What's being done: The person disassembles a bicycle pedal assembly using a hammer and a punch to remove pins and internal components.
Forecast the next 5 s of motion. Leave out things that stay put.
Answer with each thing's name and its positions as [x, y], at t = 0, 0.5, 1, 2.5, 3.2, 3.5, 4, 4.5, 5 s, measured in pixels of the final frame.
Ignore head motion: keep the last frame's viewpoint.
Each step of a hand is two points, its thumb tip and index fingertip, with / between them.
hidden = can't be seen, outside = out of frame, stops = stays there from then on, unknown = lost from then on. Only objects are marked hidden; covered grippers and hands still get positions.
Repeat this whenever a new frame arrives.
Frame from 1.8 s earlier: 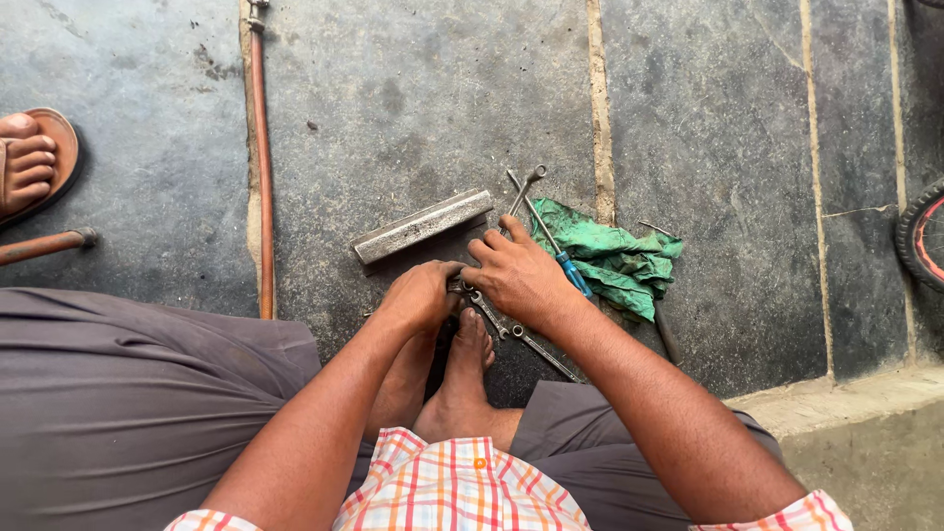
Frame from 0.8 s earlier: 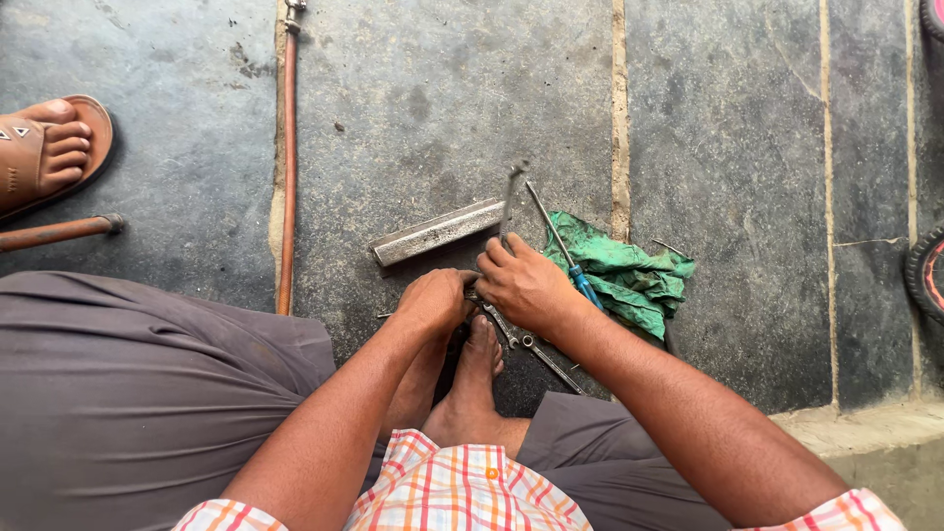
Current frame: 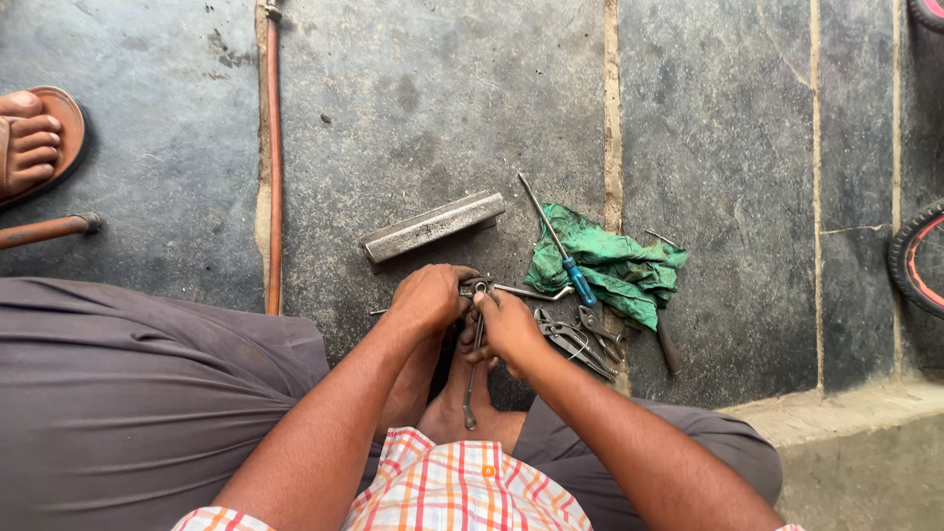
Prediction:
long steel ring spanner: [475, 358] [529, 238] [497, 219] [425, 294] [455, 267] [488, 323] [509, 297] [495, 322] [518, 301]
left hand: [466, 305]/[475, 276] [465, 306]/[476, 276] [467, 305]/[473, 279] [413, 152]/[387, 124] [419, 162]/[401, 133] [421, 163]/[402, 135] [420, 169]/[402, 142] [451, 301]/[466, 255] [458, 316]/[471, 262]
right hand: [479, 298]/[472, 313] [505, 295]/[499, 282] [486, 294]/[495, 281] [449, 334]/[437, 307] [475, 289]/[456, 257] [497, 351]/[482, 330] [527, 319]/[525, 293] [495, 350]/[501, 331] [510, 309]/[515, 309]

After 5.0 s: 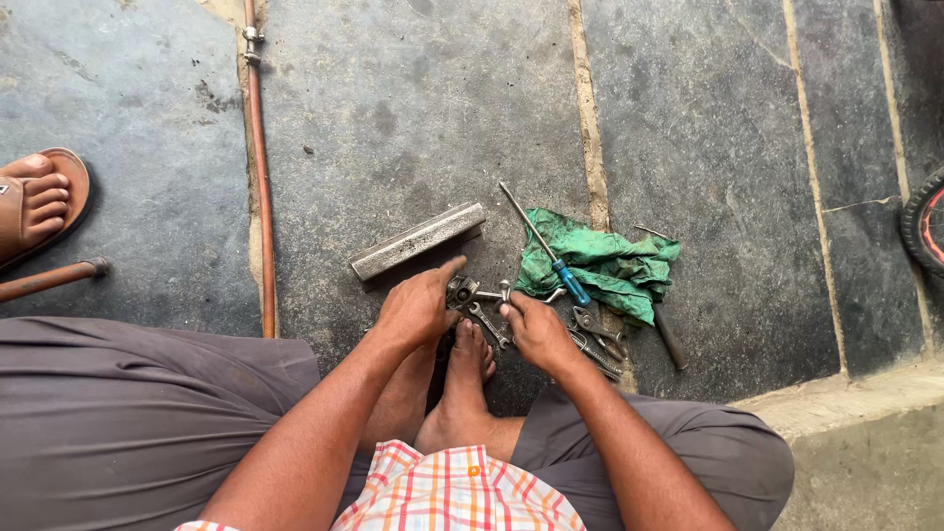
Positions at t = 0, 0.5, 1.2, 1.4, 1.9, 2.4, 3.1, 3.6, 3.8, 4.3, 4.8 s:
long steel ring spanner: [512, 301] [532, 289] [470, 308] [468, 307] [498, 302] [535, 274] [532, 279] [534, 296] [536, 307] [530, 286] [505, 311]
left hand: [453, 320]/[460, 267] [460, 325]/[464, 270] [461, 321]/[454, 278] [463, 317]/[459, 262] [447, 331]/[438, 262] [459, 327]/[462, 269] [455, 326]/[456, 275] [464, 323]/[462, 270] [462, 327]/[459, 274] [463, 340]/[451, 278] [453, 330]/[461, 264]
right hand: [504, 309]/[511, 309] [478, 304]/[479, 292] [468, 308]/[480, 306] [462, 307]/[476, 310] [498, 306]/[509, 306] [493, 302]/[484, 295] [474, 308]/[480, 299] [470, 311]/[475, 300] [468, 311]/[477, 303] [517, 288]/[528, 289] [489, 306]/[501, 304]

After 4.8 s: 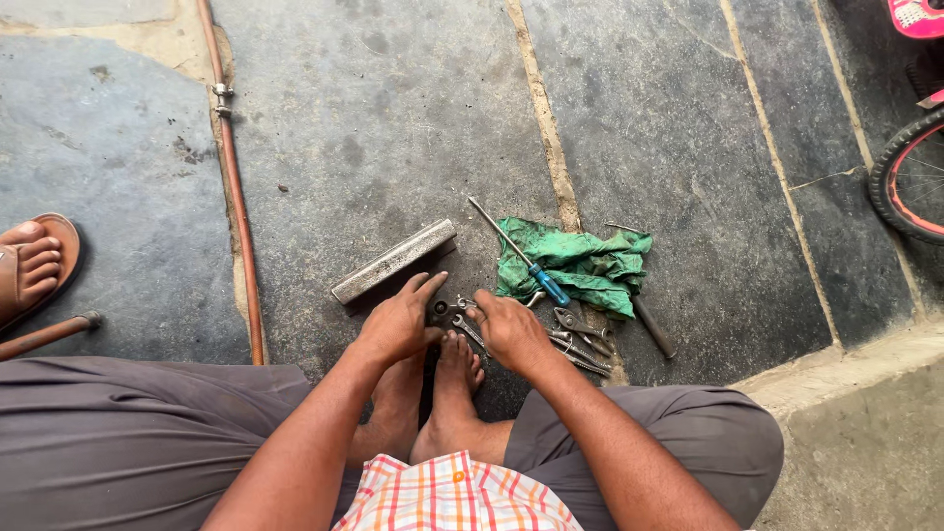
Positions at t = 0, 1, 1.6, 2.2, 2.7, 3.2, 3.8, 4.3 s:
long steel ring spanner: [478, 308] [499, 269] [504, 286] [568, 316] [617, 340] [617, 340] hidden hidden
bicycle pedal and crank assembly: [438, 311] [433, 308] [436, 314] [443, 290] [448, 309] [506, 279] [573, 292] [579, 315]
left hand: [439, 336]/[440, 273] [429, 317]/[431, 299] [425, 311]/[429, 285] [444, 373]/[429, 329] [427, 331]/[407, 304] [487, 287]/[472, 235] [524, 294]/[507, 286] [528, 310]/[510, 303]
right hand: [471, 309]/[482, 306] [451, 309]/[455, 298] [454, 314]/[456, 304] [530, 308]/[539, 293] [453, 297]/[468, 275] [526, 288]/[523, 281] [662, 307]/[623, 276] [609, 331]/[608, 281]

